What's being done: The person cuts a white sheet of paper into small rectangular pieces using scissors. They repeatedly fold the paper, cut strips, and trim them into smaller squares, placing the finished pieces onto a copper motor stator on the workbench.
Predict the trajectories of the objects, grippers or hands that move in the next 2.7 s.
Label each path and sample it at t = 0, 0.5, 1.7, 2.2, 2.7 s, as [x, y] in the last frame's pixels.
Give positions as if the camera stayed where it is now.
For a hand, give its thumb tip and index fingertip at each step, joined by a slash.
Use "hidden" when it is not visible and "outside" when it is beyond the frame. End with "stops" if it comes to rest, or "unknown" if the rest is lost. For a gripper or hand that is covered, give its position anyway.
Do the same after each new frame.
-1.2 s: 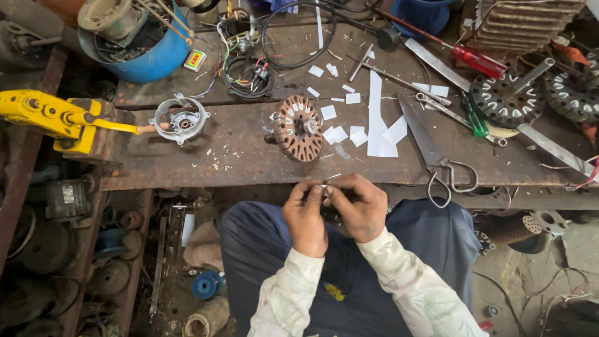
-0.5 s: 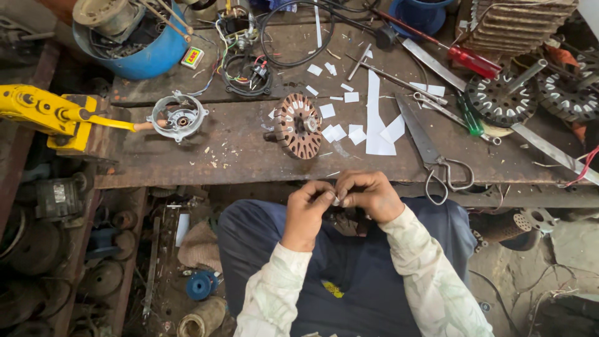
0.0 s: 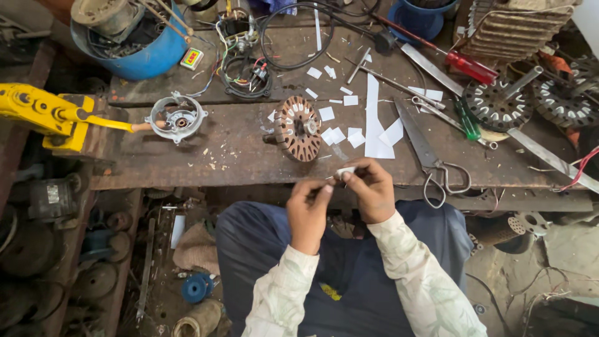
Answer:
small white paper piece: [344, 172] [326, 182] [319, 181] [329, 195] [331, 192]
left hand: [329, 186]/[328, 182] [319, 182]/[321, 176] [317, 180]/[316, 177] [324, 188]/[325, 190] [330, 185]/[323, 169]
right hand: [345, 174]/[346, 167] [335, 189]/[334, 181] [330, 185]/[331, 180] [335, 196]/[336, 190] [337, 189]/[341, 185]

